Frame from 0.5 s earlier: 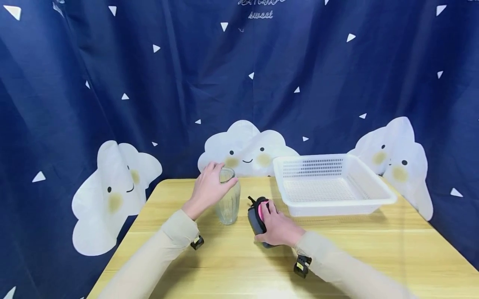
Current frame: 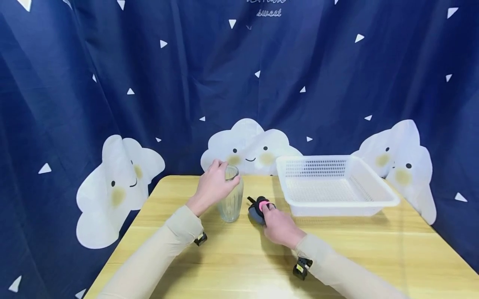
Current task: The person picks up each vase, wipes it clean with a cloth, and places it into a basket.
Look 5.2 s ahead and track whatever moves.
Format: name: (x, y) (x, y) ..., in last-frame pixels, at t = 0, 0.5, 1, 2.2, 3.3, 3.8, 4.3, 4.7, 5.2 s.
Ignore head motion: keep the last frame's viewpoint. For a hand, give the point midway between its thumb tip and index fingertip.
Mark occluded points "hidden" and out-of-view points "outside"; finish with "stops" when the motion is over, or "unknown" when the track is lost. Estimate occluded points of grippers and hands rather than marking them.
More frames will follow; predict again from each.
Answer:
gray cleaning cloth with pink and black grip: (261, 214) (256, 181) (250, 185) (253, 201) (253, 186) (255, 213) (258, 195) (254, 183) (256, 196)
left hand: (232, 170) (236, 171) (238, 171) (240, 173) stops
right hand: (263, 216) (257, 180) (250, 185) (251, 195) (253, 182) (251, 207) (255, 187) (254, 178) (254, 191)

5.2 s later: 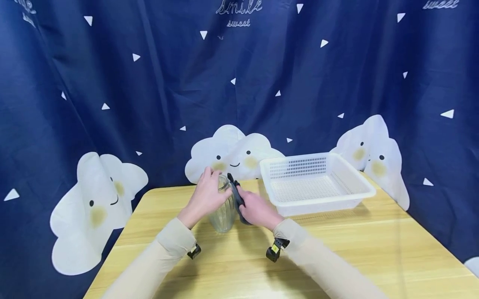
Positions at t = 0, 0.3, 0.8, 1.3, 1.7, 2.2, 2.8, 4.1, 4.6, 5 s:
gray cleaning cloth with pink and black grip: (239, 200) (240, 218) (241, 210) (235, 187) (237, 193) (239, 218) (241, 199) (242, 216) (238, 187) (239, 195)
right hand: (237, 195) (236, 211) (238, 199) (235, 182) (237, 191) (237, 211) (239, 191) (238, 206) (239, 184) (239, 191)

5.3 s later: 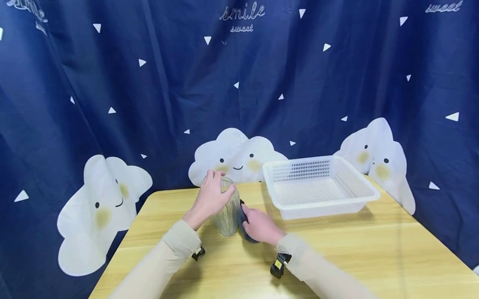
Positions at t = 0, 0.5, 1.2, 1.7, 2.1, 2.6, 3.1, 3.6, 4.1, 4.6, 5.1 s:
gray cleaning cloth with pink and black grip: (243, 221) (245, 215) (241, 193) (245, 221) (246, 205) (242, 194) (245, 222) (246, 198) (243, 201) (246, 221) (246, 197)
right hand: (241, 211) (243, 205) (242, 190) (241, 212) (244, 196) (242, 189) (242, 213) (244, 190) (243, 197) (243, 212) (245, 189)

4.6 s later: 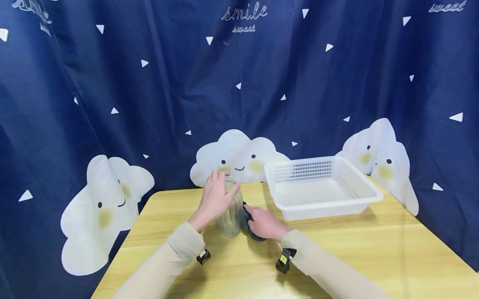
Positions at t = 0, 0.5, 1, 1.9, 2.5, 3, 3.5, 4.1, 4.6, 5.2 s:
gray cleaning cloth with pink and black grip: (248, 222) (248, 198) (246, 197) (249, 220) (243, 190) (248, 222) (251, 214) (245, 194) (249, 222) (250, 208)
right hand: (244, 212) (246, 189) (246, 192) (245, 211) (243, 187) (244, 211) (247, 203) (246, 188) (244, 211) (248, 199)

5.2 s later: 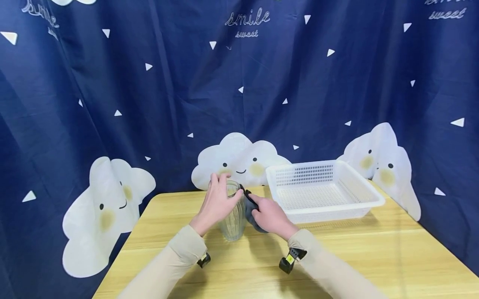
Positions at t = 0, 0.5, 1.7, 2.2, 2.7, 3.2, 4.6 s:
gray cleaning cloth with pink and black grip: (251, 211) (249, 198) (253, 209) (250, 200) (252, 224) (252, 226) (253, 222)
right hand: (249, 202) (249, 193) (250, 199) (250, 194) (247, 214) (248, 216) (249, 212)

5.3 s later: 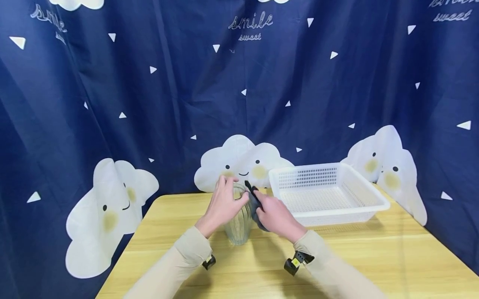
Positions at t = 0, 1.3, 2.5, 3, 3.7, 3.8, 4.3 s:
gray cleaning cloth with pink and black grip: (255, 207) (257, 221) (257, 232) (257, 207) (254, 221) (255, 229) (256, 221)
right hand: (255, 199) (254, 211) (252, 224) (256, 200) (253, 215) (252, 221) (253, 214)

